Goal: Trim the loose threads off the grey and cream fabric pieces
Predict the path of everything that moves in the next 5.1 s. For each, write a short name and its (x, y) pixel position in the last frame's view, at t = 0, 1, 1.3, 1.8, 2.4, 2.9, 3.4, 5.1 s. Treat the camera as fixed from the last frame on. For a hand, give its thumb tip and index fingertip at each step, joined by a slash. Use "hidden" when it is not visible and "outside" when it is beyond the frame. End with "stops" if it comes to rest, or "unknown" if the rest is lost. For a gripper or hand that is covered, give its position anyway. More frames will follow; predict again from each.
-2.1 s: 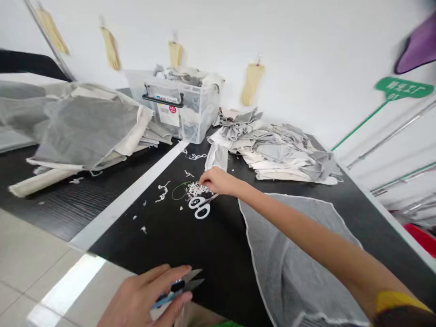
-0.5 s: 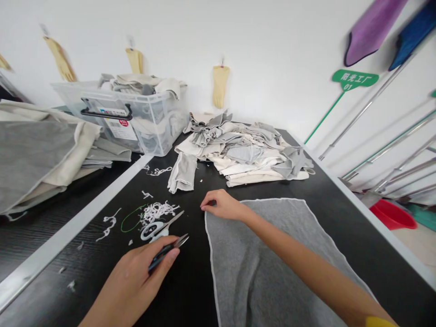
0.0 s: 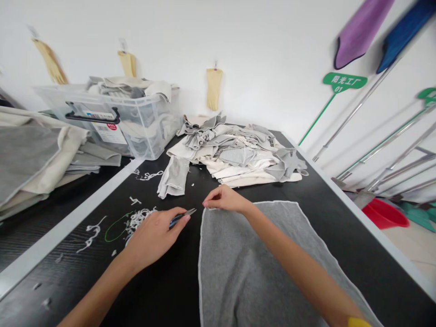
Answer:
blue-handled thread snips: (183, 216) (203, 207) (203, 208) (202, 209) (139, 267) (90, 311) (96, 310) (260, 221)
grey cloth with white edging: (262, 265) (266, 275) (268, 278) (265, 260) stops
left hand: (189, 216)/(188, 215) (211, 209)/(207, 206) (211, 209)/(208, 207) (210, 209)/(209, 210) (148, 271)/(151, 253) (101, 310)/(108, 287) (108, 310)/(115, 286) (272, 222)/(268, 217)
right hand: (203, 206)/(203, 206) (211, 203)/(211, 204) (210, 203)/(211, 204) (211, 202)/(212, 204) (192, 193)/(196, 195) (137, 210)/(139, 211) (140, 209)/(130, 216) (301, 205)/(297, 203)

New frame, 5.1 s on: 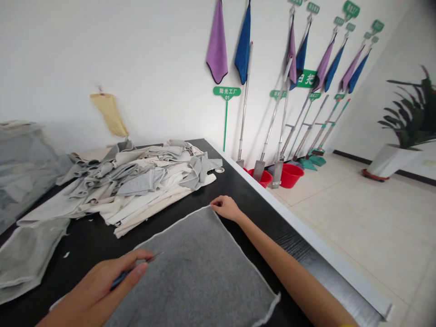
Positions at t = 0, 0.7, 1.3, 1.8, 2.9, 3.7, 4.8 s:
blue-handled thread snips: (135, 267) (196, 200) (198, 204) (199, 204) stops
left hand: (149, 259)/(157, 250) (202, 198)/(201, 204) (203, 201)/(204, 205) (203, 203)/(205, 203) (207, 207)/(208, 201) (208, 206)/(209, 204) (206, 205)/(207, 205)

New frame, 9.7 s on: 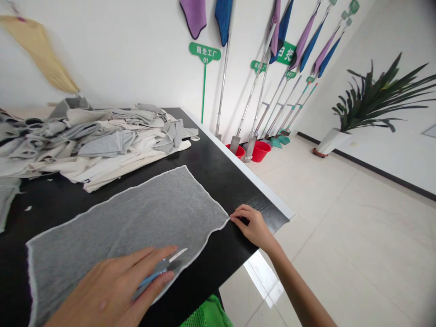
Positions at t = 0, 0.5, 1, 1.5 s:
blue-handled thread snips: (159, 270) (209, 214) (230, 214) (235, 215)
left hand: (168, 279)/(176, 251) (215, 217)/(217, 209) (232, 216)/(233, 212) (235, 216)/(233, 216)
right hand: (233, 218)/(230, 220) (239, 218)/(237, 221) (243, 215)/(241, 217) (244, 216)/(241, 218)

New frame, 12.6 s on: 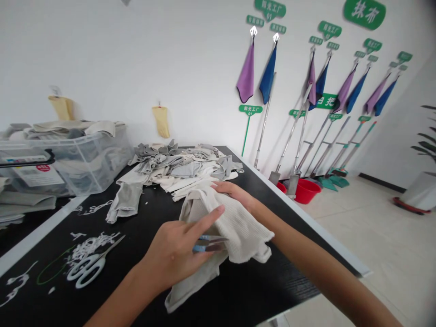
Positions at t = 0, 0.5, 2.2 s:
blue-handled thread snips: (208, 244) (202, 202) hidden
cream ribbed cloth: (221, 232) (215, 246) hidden
left hand: (213, 244)/(217, 211) (198, 204)/(199, 211) unknown
right hand: (211, 192)/(206, 190) (231, 207)/(224, 192) unknown

